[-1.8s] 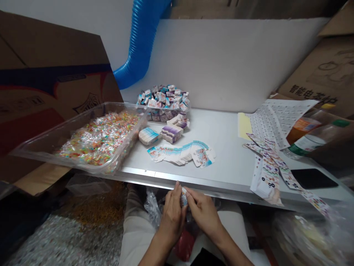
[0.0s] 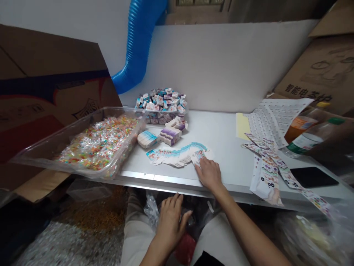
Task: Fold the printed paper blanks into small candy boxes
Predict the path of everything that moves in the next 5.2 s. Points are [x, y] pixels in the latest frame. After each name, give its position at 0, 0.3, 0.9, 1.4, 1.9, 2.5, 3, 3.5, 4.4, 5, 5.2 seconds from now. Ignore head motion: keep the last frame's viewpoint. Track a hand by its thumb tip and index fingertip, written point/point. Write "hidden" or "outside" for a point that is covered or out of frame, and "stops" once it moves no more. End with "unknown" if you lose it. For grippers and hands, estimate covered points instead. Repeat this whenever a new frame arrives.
blue and white paper candy box: [198, 157] [193, 175] [190, 197] [188, 193] [186, 196] [182, 197] [184, 200] hidden hidden hidden hidden
blue and white paper candy box: hidden [200, 158] [200, 158] [200, 158] [200, 158] [200, 158] [200, 158] [199, 158] [190, 191] [188, 192] [188, 193]
left hand: [187, 212]/[184, 197] [189, 199]/[176, 178] [180, 207]/[188, 188] [183, 207]/[188, 191] [183, 206]/[185, 191] [182, 208]/[179, 188] [184, 210]/[181, 189] [186, 210]/[185, 195] [180, 203]/[186, 183] [180, 205]/[187, 187] [184, 206]/[186, 190]
right hand: [196, 165]/[199, 160] [203, 174]/[197, 172] [190, 196]/[191, 199] [190, 191]/[190, 197] [187, 196]/[180, 191] [188, 205]/[180, 191] [191, 208]/[183, 194] [194, 171]/[200, 160] [192, 191]/[190, 194] [189, 191]/[190, 197] [189, 193]/[184, 194]

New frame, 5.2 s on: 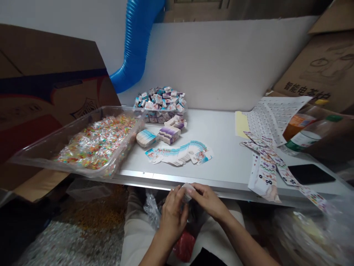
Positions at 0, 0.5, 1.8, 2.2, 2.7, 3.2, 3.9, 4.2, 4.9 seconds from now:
blue and white paper candy box: [187, 191] [184, 194] [182, 198] hidden hidden hidden hidden hidden hidden
blue and white paper candy box: [203, 156] [203, 156] [203, 156] [203, 156] [198, 168] [190, 192] [185, 190] [186, 192] [180, 195]
left hand: [184, 204]/[185, 188] [184, 203]/[183, 189] [182, 206]/[179, 187] [191, 213]/[182, 190] [189, 199]/[177, 178] [181, 200]/[186, 185] [184, 200]/[185, 187] [181, 201]/[186, 188] [181, 204]/[179, 187]
right hand: [189, 191]/[184, 192] [187, 196]/[179, 189] [190, 204]/[184, 192] [192, 171]/[198, 160] [206, 171]/[201, 165] [192, 193]/[190, 194] [190, 192]/[182, 186] [187, 193]/[181, 186] [186, 205]/[181, 189]

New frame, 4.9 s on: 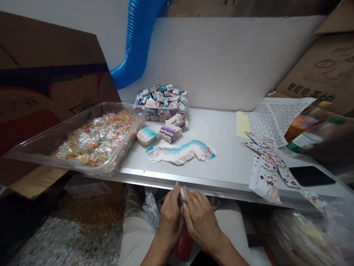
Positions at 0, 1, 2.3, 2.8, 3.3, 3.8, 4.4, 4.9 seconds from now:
blue and white paper candy box: [208, 153] [209, 154] [189, 189] [187, 193] [184, 193] [186, 196] hidden hidden
left hand: [181, 203]/[180, 186] [188, 205]/[188, 193] [187, 200]/[187, 185] [185, 202]/[186, 186] [181, 203]/[182, 186] [185, 205]/[186, 187] [188, 205]/[185, 190] [188, 202]/[188, 190]
right hand: [187, 205]/[182, 188] [206, 163]/[205, 160] [194, 189]/[186, 188] [189, 194]/[183, 185] [190, 205]/[183, 188] [193, 206]/[184, 190] [206, 162]/[204, 157] [211, 159]/[210, 159]

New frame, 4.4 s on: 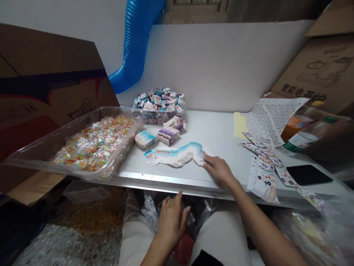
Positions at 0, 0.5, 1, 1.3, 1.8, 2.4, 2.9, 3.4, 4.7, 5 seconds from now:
blue and white paper candy box: [206, 157] [206, 156] [190, 195] [188, 197] [187, 198] [180, 196] [177, 200] [178, 200] hidden hidden
blue and white paper candy box: hidden hidden [203, 156] [203, 156] [203, 156] [203, 156] [203, 156] [203, 156] [188, 191] [187, 195]
left hand: [186, 208]/[183, 192] [186, 205]/[186, 192] [180, 207]/[185, 185] [176, 204]/[186, 188] [182, 210]/[185, 190] [181, 205]/[179, 192] [180, 207]/[175, 189] [179, 208]/[175, 189] [184, 200]/[182, 180] [180, 204]/[186, 188]
right hand: [204, 164]/[202, 158] [208, 161]/[207, 161] [191, 193]/[185, 185] [187, 200]/[186, 201] [189, 194]/[188, 199] [186, 197]/[179, 191] [183, 198]/[177, 189] [184, 205]/[176, 193] [192, 186]/[187, 192] [187, 196]/[187, 199]

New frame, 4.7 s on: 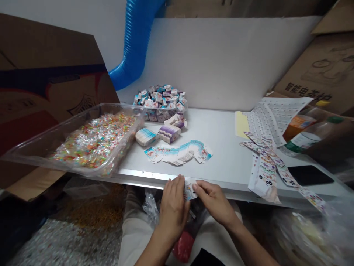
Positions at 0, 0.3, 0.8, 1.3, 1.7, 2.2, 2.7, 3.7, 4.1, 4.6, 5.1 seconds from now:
blue and white paper candy box: [190, 189] [189, 194] [187, 192] [183, 194] [181, 197] [180, 199] hidden hidden hidden hidden hidden
blue and white paper candy box: [205, 154] [205, 154] [205, 154] [205, 154] [205, 154] [205, 154] [204, 155] [207, 161] [192, 189] [190, 193] [181, 192]
left hand: [186, 198]/[184, 178] [181, 202]/[187, 186] [181, 205]/[186, 188] [181, 203]/[182, 189] [182, 206]/[178, 188] [180, 208]/[178, 187] [187, 208]/[175, 188] [185, 199]/[184, 186] [189, 198]/[186, 178] [184, 203]/[187, 182] [183, 198]/[180, 188]
right hand: [194, 185]/[189, 191] [189, 194]/[189, 197] [188, 190]/[185, 193] [184, 197]/[179, 190] [186, 196]/[180, 187] [189, 211]/[177, 193] [198, 162]/[203, 151] [207, 165]/[205, 166] [194, 186]/[190, 179] [193, 192]/[195, 196] [188, 191]/[182, 194]

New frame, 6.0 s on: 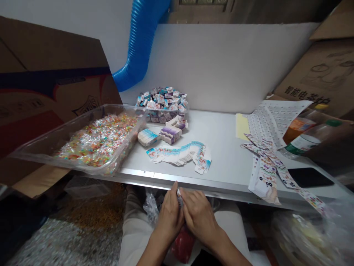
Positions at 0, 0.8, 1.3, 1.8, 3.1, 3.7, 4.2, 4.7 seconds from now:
blue and white paper candy box: [203, 166] [202, 167] [195, 190] [192, 193] [181, 198] [181, 204] hidden hidden
clear plastic bag with red patch: [182, 226] [182, 226] [182, 226] [182, 226] [182, 226] [182, 226] [174, 225] [180, 224]
left hand: [181, 205]/[178, 183] [192, 214]/[184, 191] [187, 198]/[188, 178] [182, 202]/[188, 186] [181, 207]/[179, 188] [181, 213]/[177, 198] [156, 215]/[155, 204] [156, 191]/[158, 195]
right hand: [186, 204]/[176, 190] [197, 173]/[204, 159] [198, 184]/[192, 189] [192, 192]/[190, 195] [186, 200]/[179, 191] [188, 205]/[184, 196] [190, 210]/[191, 213] [213, 206]/[213, 212]

